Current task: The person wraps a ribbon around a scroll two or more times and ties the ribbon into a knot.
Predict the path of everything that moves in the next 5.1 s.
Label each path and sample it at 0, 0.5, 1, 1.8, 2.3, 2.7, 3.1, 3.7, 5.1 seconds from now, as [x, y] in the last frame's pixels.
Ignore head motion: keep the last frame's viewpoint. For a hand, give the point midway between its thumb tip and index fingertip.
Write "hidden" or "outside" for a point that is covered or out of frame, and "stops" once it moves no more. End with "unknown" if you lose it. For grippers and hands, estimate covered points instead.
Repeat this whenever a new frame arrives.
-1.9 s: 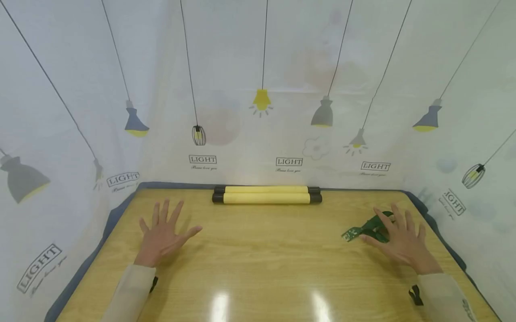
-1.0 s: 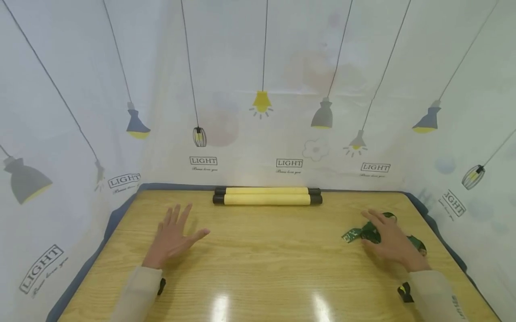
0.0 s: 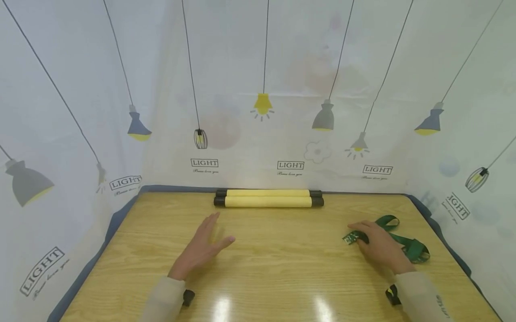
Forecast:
green ribbon: [401, 241] [403, 243] [408, 254] [392, 270] [386, 270] [387, 269] [384, 269] [387, 268] [319, 246]
left hand: [228, 220] [235, 222] [246, 223] [282, 229] [293, 238] [292, 244] [287, 244] [273, 237] [225, 222]
right hand: [349, 229] [347, 230] [340, 226] [311, 231] [296, 241] [291, 245] [290, 248] [299, 245] [328, 240]

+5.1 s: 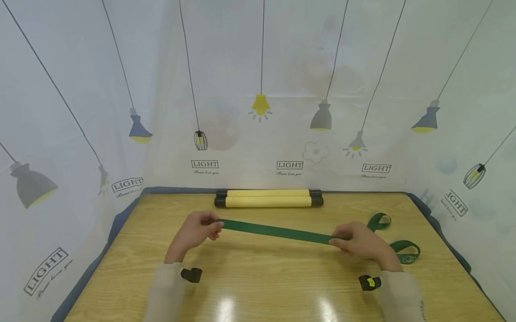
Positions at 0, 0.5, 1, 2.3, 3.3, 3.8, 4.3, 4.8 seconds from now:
green ribbon: [310, 237] [302, 237] [293, 238] [286, 250] stops
left hand: [226, 222] [208, 224] [189, 233] [162, 248] [180, 214] [213, 201] [247, 199] [264, 196]
right hand: [327, 238] [336, 239] [345, 238] [358, 244] stops

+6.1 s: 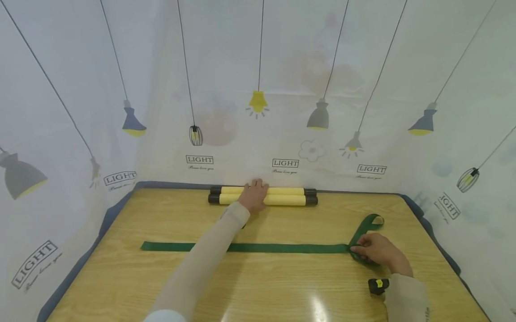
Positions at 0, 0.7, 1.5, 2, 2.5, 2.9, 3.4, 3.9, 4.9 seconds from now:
yellow scroll with dark end caps: [264, 196] [263, 198] [258, 203] [256, 215] [259, 229] [262, 238] [263, 245] stops
left hand: [268, 195] [266, 196] [262, 201] [262, 215] [265, 223] [268, 228] [267, 233] [267, 236] [253, 228]

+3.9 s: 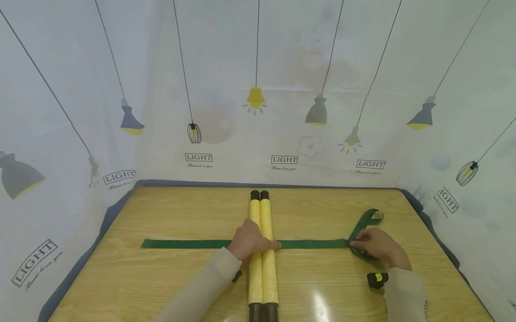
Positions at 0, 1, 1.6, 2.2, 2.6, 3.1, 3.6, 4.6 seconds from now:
left hand: [267, 233] [252, 225] [229, 234] [219, 240] [220, 239] [211, 234] [198, 233] [172, 231]
right hand: [350, 241] [350, 240] [349, 240] [349, 240] [350, 239] [355, 233] [354, 233] [363, 232]

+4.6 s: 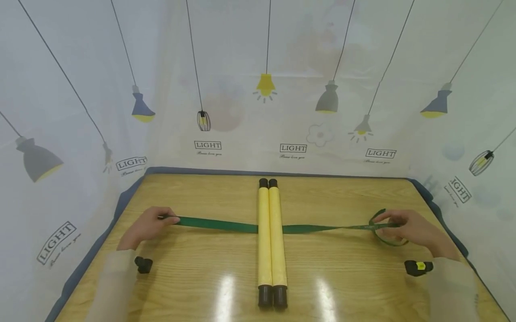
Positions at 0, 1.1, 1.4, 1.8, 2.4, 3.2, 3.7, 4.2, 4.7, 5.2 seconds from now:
left hand: [183, 218] [137, 220] [126, 222] [122, 225] [142, 216] [205, 224] [219, 229] [222, 229] [222, 230] [223, 221]
right hand: [371, 221] [420, 216] [427, 219] [441, 222] [436, 218] [364, 216] [338, 232] [336, 233] [335, 229] [331, 224]

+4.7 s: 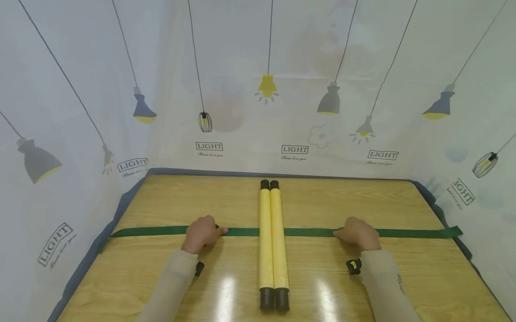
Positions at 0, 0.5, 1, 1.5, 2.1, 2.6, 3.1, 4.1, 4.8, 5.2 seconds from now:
green ribbon: [289, 232] [289, 231] [288, 228] [287, 230] [287, 226] [280, 205] [278, 206] [279, 213] stops
left hand: [224, 231] [224, 222] [237, 206] [249, 197] [266, 197] [276, 202] [277, 205] [277, 204] [276, 213] [269, 207]
right hand: [337, 231] [333, 226] [323, 206] [316, 197] [299, 194] [283, 196] [279, 203] [280, 211] stops

